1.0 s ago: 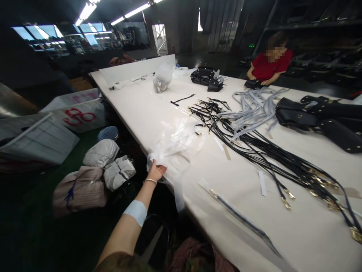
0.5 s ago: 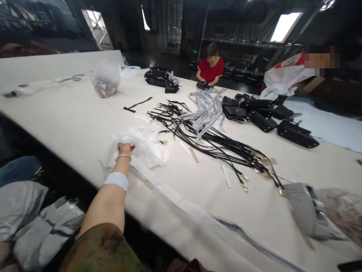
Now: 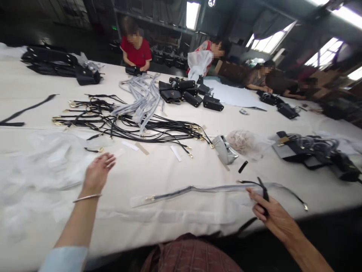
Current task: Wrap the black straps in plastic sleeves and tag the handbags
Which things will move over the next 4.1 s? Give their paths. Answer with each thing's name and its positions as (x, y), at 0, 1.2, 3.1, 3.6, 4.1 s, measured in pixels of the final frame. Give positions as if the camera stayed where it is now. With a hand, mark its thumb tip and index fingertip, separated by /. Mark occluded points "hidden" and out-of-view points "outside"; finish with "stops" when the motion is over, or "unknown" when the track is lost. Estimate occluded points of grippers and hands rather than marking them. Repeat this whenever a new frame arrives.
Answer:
black strap with gold clasps: (264, 198) (240, 211) (223, 247) (220, 248) (218, 250)
translucent plastic sleeve: (175, 219) (174, 234) (126, 224) (128, 224) (125, 225)
left hand: (126, 157)/(125, 158) outside/(222, 258) (166, 228)/(169, 229) (166, 233)/(176, 240) (170, 233)/(181, 236)
right hand: (254, 195)/(251, 194) (241, 233)/(226, 219) (238, 262)/(225, 236) unknown

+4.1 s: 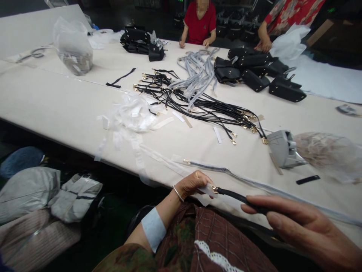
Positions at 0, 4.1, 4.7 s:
black strap with gold clasps: (257, 207) (286, 228) (286, 226)
translucent plastic sleeve: (170, 165) hidden (267, 226)
right hand: (265, 214)/(248, 200) (304, 247)/(296, 245) (296, 235)/(287, 234)

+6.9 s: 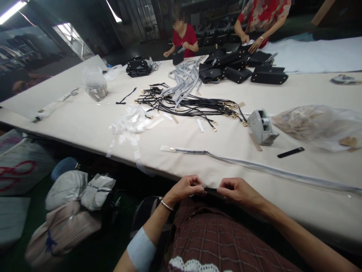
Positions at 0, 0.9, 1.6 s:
black strap with gold clasps: (211, 190) (193, 171) (191, 153)
translucent plastic sleeve: (199, 189) (170, 170) (138, 179)
left hand: (206, 190)/(203, 189) (183, 165)/(186, 169) (141, 160)/(143, 165)
right hand: (218, 191)/(222, 197) (196, 171)/(204, 176) (232, 146)/(240, 151)

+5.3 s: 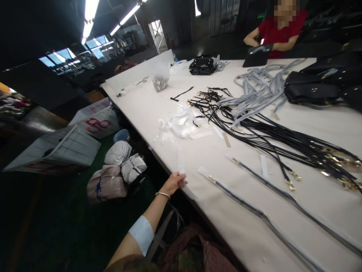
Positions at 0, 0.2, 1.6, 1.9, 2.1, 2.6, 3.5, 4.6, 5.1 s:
black strap in plastic sleeve: (280, 236) (280, 236) (280, 236) (280, 236) (280, 236) (280, 236) (280, 236) (315, 217) (289, 217)
black strap with gold clasps: (246, 142) (246, 142) (241, 138) (256, 168) (255, 175) (248, 204) (232, 225) (276, 265) (284, 266)
translucent plastic sleeve: (182, 160) (196, 161) (193, 162) (191, 159) (191, 160) (182, 158) (196, 168) (194, 170) (195, 172)
left hand: (188, 175)/(185, 177) (207, 168)/(205, 169) (216, 182)/(218, 181) (221, 180)/(222, 179) (221, 179)/(220, 179) (207, 166)/(205, 170) (222, 208)/(220, 204) (219, 202)/(217, 202) (215, 186)/(213, 188)

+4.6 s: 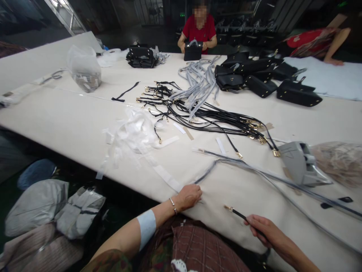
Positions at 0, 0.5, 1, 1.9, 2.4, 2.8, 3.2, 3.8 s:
black strap in plastic sleeve: (260, 174) (252, 186) stops
black strap with gold clasps: (252, 224) (256, 222) (261, 220) (259, 271) (237, 253) (236, 237) (245, 234) (241, 226)
translucent plastic sleeve: (168, 178) (170, 183) (143, 230) (162, 238) (152, 224) (157, 214) (162, 214) (170, 204)
left hand: (200, 198)/(198, 199) (194, 188)/(192, 189) (171, 238)/(172, 238) outside/(189, 252) outside/(205, 253) (209, 249)/(207, 241) (215, 260)/(214, 245) (223, 236)/(217, 225)

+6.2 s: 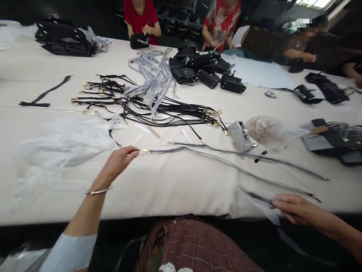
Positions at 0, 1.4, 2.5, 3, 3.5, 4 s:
black strap with gold clasps: (266, 201) outside (283, 248) (275, 251) (284, 245) (293, 214)
translucent plastic sleeve: (269, 212) outside (255, 254) (261, 253) outside (252, 252)
left hand: (139, 153)/(140, 153) outside (274, 266)/(260, 252) (276, 261)/(256, 248) (276, 239)/(266, 235) (266, 237)/(256, 220)
right hand: (269, 193)/(275, 212) outside (305, 259)/(282, 246) (287, 264)/(285, 255) (299, 251)/(293, 238) (344, 244)/(324, 226)

